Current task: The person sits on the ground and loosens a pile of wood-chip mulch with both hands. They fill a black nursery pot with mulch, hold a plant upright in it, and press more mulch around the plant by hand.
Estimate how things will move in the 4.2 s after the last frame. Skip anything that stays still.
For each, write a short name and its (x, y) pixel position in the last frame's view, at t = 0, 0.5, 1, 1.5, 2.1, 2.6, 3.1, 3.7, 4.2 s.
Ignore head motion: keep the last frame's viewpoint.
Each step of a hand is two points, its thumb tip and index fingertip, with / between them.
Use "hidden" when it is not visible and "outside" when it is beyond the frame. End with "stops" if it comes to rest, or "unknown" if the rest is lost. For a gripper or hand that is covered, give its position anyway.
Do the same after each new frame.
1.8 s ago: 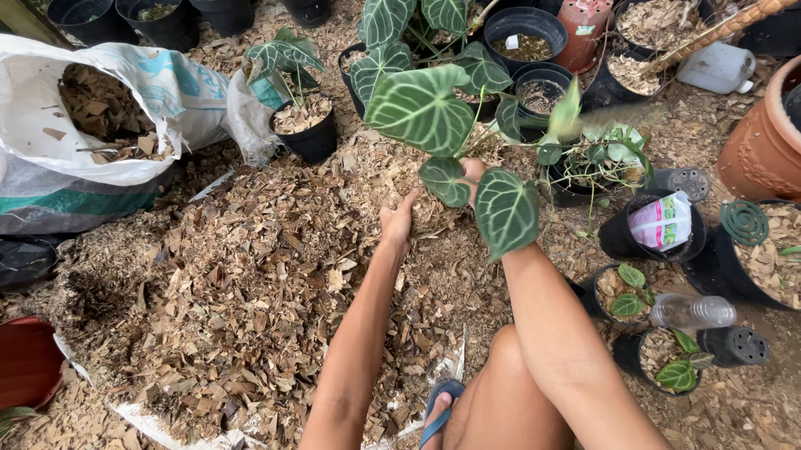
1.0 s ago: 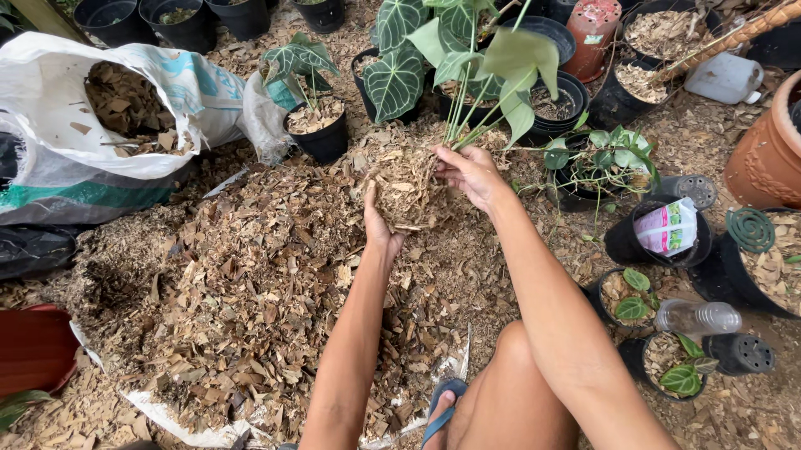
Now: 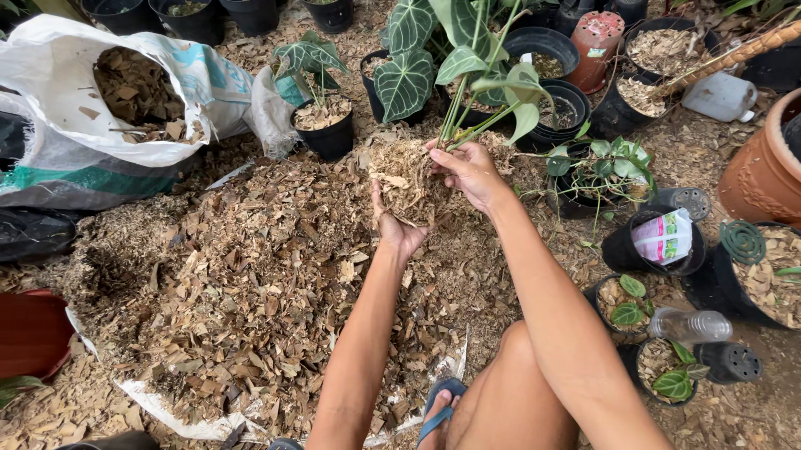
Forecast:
anthurium plant with white-veined leaves: (458, 115) (443, 122) (483, 121) (494, 121) (498, 123) (485, 123) (387, 152) (5, 384) outside
left hand: (372, 186)/(413, 174) (355, 191)/(386, 175) (401, 186)/(421, 179) (389, 191)/(415, 193) (400, 207)/(427, 208) (399, 181)/(424, 183) (298, 237)/(339, 213) outside outside
right hand: (434, 154)/(432, 149) (420, 160)/(418, 154) (455, 156)/(453, 151) (465, 158)/(468, 160) (469, 159)/(466, 155) (456, 165)/(452, 160) (363, 214)/(353, 199) (25, 428)/(28, 409) outside

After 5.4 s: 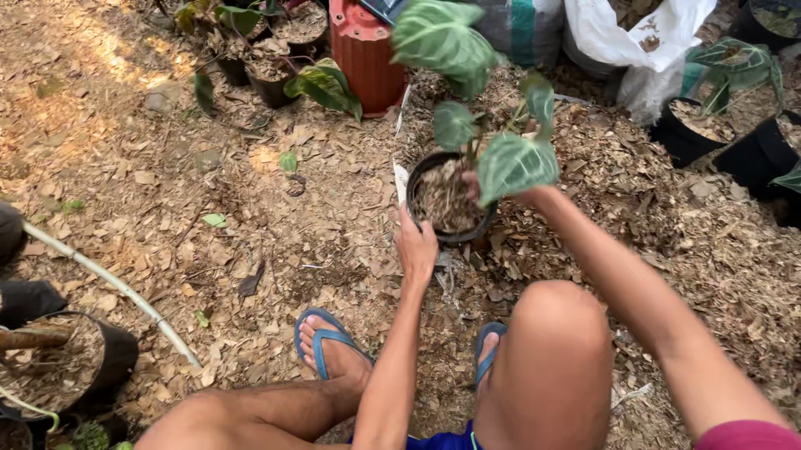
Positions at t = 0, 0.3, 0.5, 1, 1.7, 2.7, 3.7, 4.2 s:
anthurium plant with white-veined leaves: (478, 131) (458, 186) (441, 187) (443, 187) (440, 199) (432, 193) (421, 195) (418, 191)
wide black nursery pot: (451, 198) (454, 229) stops
left hand: (421, 224)/(400, 202) (433, 250)/(419, 241) (428, 257)/(394, 232) (460, 218)/(451, 228) (455, 227)/(447, 223) (454, 209)/(439, 202) (448, 213)/(438, 207) (444, 211)/(435, 209)
right hand: (468, 178)/(456, 162) (448, 228)/(449, 218) (451, 225)/(456, 224) (447, 226)/(452, 231) (478, 229)/(480, 229) (604, 242)/(631, 225) (529, 243)/(539, 226) (549, 264)/(613, 278)

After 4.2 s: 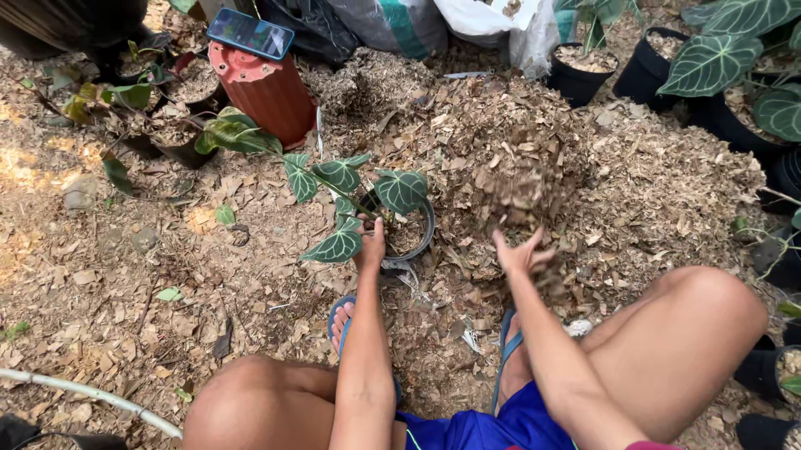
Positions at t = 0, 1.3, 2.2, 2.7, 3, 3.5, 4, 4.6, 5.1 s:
anthurium plant with white-veined leaves: (350, 202) (365, 201) (352, 187) (347, 180) (358, 176) (424, 168) (415, 161) stops
left hand: (380, 214)/(372, 214) (393, 220)/(351, 207) (395, 216)/(384, 208) (388, 225)/(380, 213) (398, 221)/(378, 200) (420, 218)/(404, 206) (454, 225)/(423, 196) (478, 219)/(461, 186) (459, 180)/(456, 161)
right hand: (492, 229)/(550, 222) (502, 202)/(535, 179) (659, 191)/(661, 194) (680, 310)/(684, 303) (681, 316)/(680, 312) (668, 320)/(670, 317) (628, 283)/(629, 285) (722, 161)/(716, 159) (481, 211)/(473, 185)

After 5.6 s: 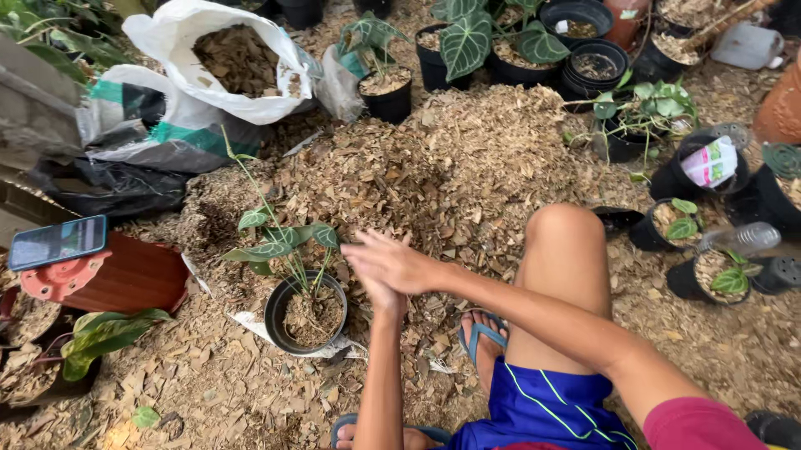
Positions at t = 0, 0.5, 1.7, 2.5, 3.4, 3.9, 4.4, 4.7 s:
small black plastic pot: (595, 66) (595, 66) (595, 66) (595, 66) (591, 59) (589, 61) (602, 47) (595, 26)
left hand: (345, 260)/(356, 236) (438, 238)/(419, 206) (396, 274)/(390, 260) (452, 257)/(443, 236) (487, 227)/(468, 223) (487, 228)/(468, 226) (488, 232)/(468, 227) (492, 228)/(467, 220)
right hand: (362, 266)/(347, 248) (419, 184)/(401, 168) (654, 264)/(653, 259) (596, 109)/(599, 109) (579, 76)/(586, 74) (583, 79)/(588, 77) (621, 43)/(619, 39) (635, 34)/(640, 35)

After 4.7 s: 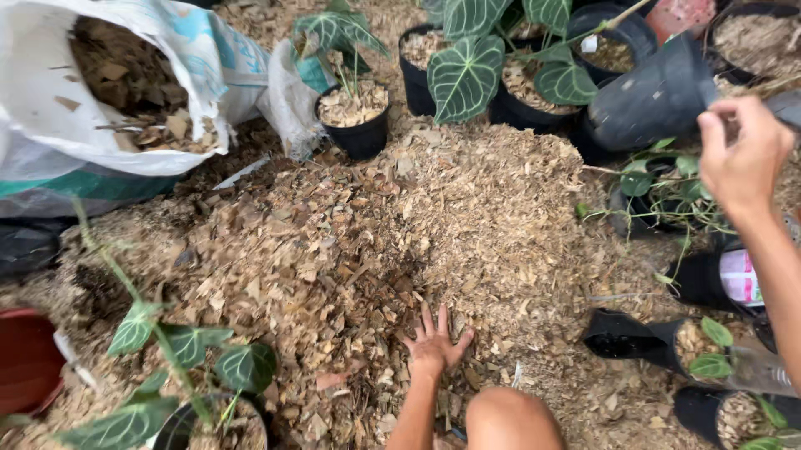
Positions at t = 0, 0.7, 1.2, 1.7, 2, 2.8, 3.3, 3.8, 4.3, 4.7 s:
anthurium plant with white-veined leaves: (188, 381) (188, 381) (188, 381) (184, 373) (116, 351) (170, 283) (166, 287) (103, 366) (96, 384) (51, 433)
wide black nursery pot: (213, 427) (213, 427) (213, 427) (225, 426) (162, 411) (227, 385) (214, 399) outside outside outside
small black plastic pot: (653, 95) outside outside outside outside outside outside outside outside outside
left hand: (473, 332)/(443, 305) outside outside outside outside outside outside outside outside outside
right hand: (712, 123)/(720, 126) outside outside outside/(252, 442) (204, 449)/(196, 438) (285, 403)/(281, 399) (277, 411)/(271, 404) outside/(224, 446) outside/(210, 444) outside/(199, 442)

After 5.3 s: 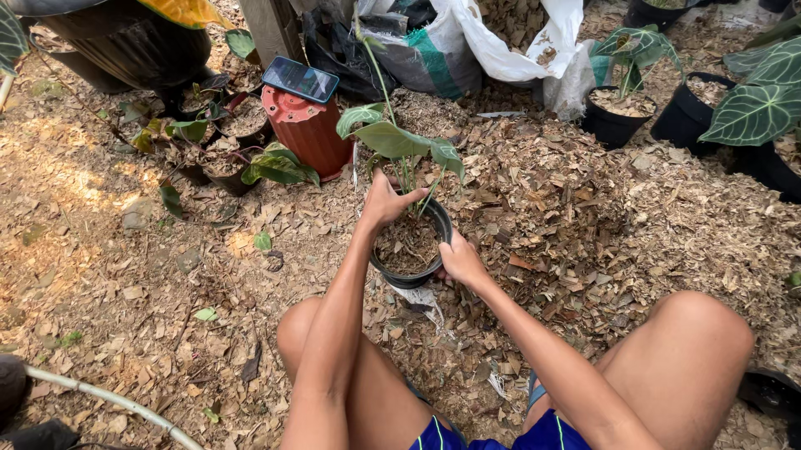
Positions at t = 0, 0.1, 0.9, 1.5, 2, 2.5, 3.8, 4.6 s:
anthurium plant with white-veined leaves: (403, 156) (394, 155) (380, 189) (384, 186) (381, 187) (384, 184) (378, 184) (399, 184)
left hand: (427, 194)/(393, 177) (426, 198)/(397, 179) (411, 229)/(400, 213) (413, 230)/(403, 217) (411, 227)/(400, 199) (413, 226)/(402, 211) (410, 228)/(399, 216) (417, 230)/(414, 216)
right hand: (446, 244)/(444, 227) (446, 243)/(443, 226) (458, 223)/(452, 227) (493, 262)/(491, 227) (499, 199)/(508, 155) (529, 194)/(522, 188) (512, 221)/(532, 173) (495, 219)/(519, 173)

